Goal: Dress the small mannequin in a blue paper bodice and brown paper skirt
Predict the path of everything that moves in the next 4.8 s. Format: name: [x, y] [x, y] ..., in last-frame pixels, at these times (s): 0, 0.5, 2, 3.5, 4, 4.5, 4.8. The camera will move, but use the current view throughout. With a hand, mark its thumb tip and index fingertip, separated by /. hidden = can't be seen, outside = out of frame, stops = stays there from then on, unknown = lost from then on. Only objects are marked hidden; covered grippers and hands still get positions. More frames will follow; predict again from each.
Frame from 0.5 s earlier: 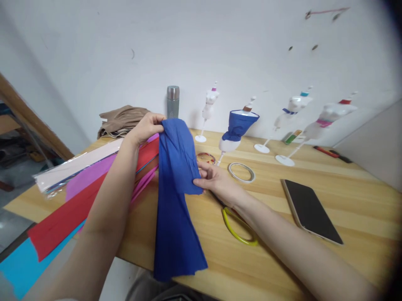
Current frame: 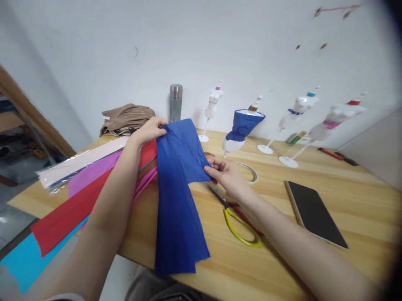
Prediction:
dark blue paper sheet: [179, 192] [169, 196] [181, 177] [171, 180] stops
red paper strip: [77, 207] [77, 207] [83, 202] hidden [86, 198] [94, 192] [98, 191]
light blue paper strip: [33, 261] [33, 261] [38, 259] hidden [57, 243] [63, 236] [62, 239]
left hand: [164, 135]/[170, 136] [163, 145]/[166, 141] [149, 148]/[147, 144] unknown
right hand: [201, 167]/[202, 168] [192, 219]/[168, 206] [188, 206]/[182, 206] [181, 214]/[175, 217] [185, 218]/[176, 216] stops

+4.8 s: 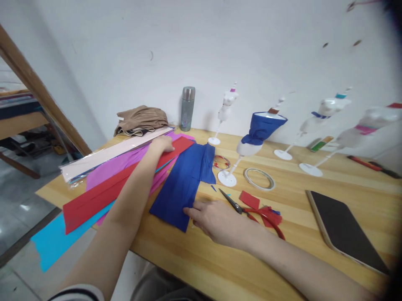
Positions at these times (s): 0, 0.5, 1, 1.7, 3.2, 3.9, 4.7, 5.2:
dark blue paper sheet: [182, 181] [182, 181] [183, 182] [184, 183] [181, 214] stops
red paper strip: [113, 187] [115, 186] [131, 178] [150, 170] [140, 189] [136, 196] [136, 195] [158, 165]
light blue paper strip: [82, 229] [83, 227] [102, 214] [121, 200] [122, 220] [122, 229] [122, 226] [118, 236]
bright pink paper sheet: [159, 179] hidden hidden [146, 196] [174, 195] stops
brown paper sheet: [158, 163] [158, 163] [147, 181] [134, 202] [159, 191] [165, 184] [161, 184] [176, 146]
left hand: [173, 151]/[170, 151] [180, 161]/[176, 156] unknown
right hand: [196, 220]/[186, 217] [198, 220]/[186, 217] [197, 221]/[177, 203] [193, 212]/[181, 206] [192, 216]/[176, 206] [194, 217]/[178, 207] [194, 218]/[179, 206] [193, 215]/[177, 203]

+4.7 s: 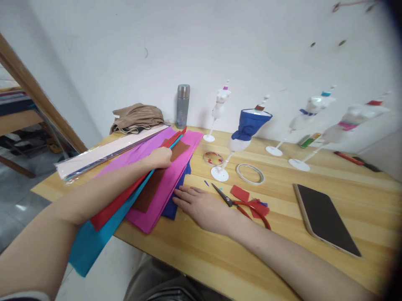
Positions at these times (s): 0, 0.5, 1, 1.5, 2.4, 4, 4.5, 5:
dark blue paper sheet: [172, 205] [172, 205] [172, 205] [172, 205] [172, 205] hidden [146, 184] [145, 187]
red paper strip: [131, 190] [149, 160] [149, 160] [149, 160] [149, 160] [149, 160] [120, 163] [119, 166]
light blue paper strip: [116, 219] [110, 224] [110, 224] [110, 224] [110, 224] [110, 224] [58, 202] [98, 193]
bright pink paper sheet: [165, 188] [165, 188] [165, 188] [165, 188] [165, 188] hidden [143, 175] [143, 171]
violet paper strip: [135, 154] [135, 154] [135, 154] [135, 154] [135, 154] [135, 154] [117, 152] [115, 153]
brown paper sheet: [156, 180] [168, 142] [209, 131] [247, 141] [228, 206] [239, 183] [236, 181] [232, 179]
left hand: [169, 163]/[167, 161] [168, 137]/[168, 137] [190, 146]/[199, 140] [230, 164]/[223, 161] [231, 173]/[229, 169] unknown
right hand: [187, 211]/[173, 201] [186, 208]/[171, 198] [215, 163]/[215, 137] [246, 153]/[251, 157] [253, 165]/[261, 174] [274, 147]/[286, 165] unknown

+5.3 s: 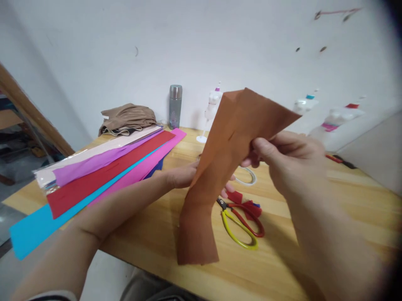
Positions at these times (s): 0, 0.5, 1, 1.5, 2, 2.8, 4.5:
brown paper sheet: [220, 163] [219, 159] [190, 143] [195, 148] [178, 157] [177, 173] [172, 167]
left hand: [221, 179]/[230, 178] [202, 166]/[205, 160] [187, 136]/[184, 125] [188, 144]/[194, 132] [168, 138]/[175, 130] [166, 153]/[169, 147] [157, 145]/[163, 139]
right hand: [249, 141]/[249, 152] [210, 172]/[216, 177] [210, 159]/[199, 153] [208, 158]/[218, 166] [205, 159]/[211, 164] [199, 170]/[204, 169] [215, 205]/[217, 204]

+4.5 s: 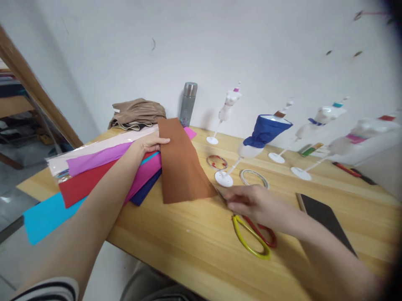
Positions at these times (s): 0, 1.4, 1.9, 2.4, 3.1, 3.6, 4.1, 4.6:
brown paper sheet: [182, 166] [169, 164] [166, 154] [163, 138] [182, 163] [171, 191] [183, 208] [183, 200]
scissors with red and yellow handles: [245, 226] [245, 226] [237, 218] [228, 202] [259, 210] [251, 196] [239, 197] [245, 200]
left hand: [169, 142]/[175, 136] [159, 118]/[165, 127] unknown
right hand: [229, 209]/[231, 208] [219, 209]/[212, 200] [257, 240]/[238, 218] [233, 217]/[225, 194] [230, 198]/[228, 193] [237, 210]/[234, 195] [226, 200]/[236, 200] [231, 200]/[235, 195]

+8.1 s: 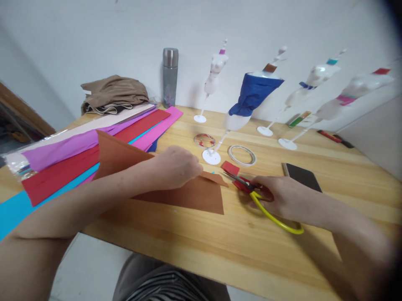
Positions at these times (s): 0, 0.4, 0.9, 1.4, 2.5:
scissors with red and yellow handles: [259, 195] [260, 201] [249, 207] [253, 222] [253, 222]
left hand: [185, 168]/[182, 177] [182, 206]/[175, 198] [182, 179]/[182, 172] [181, 173]/[184, 173] [178, 180]/[183, 177]
right hand: [258, 195]/[247, 193] [262, 203]/[250, 200] [240, 183]/[247, 191] [209, 181]/[205, 175] [203, 180]/[203, 182]

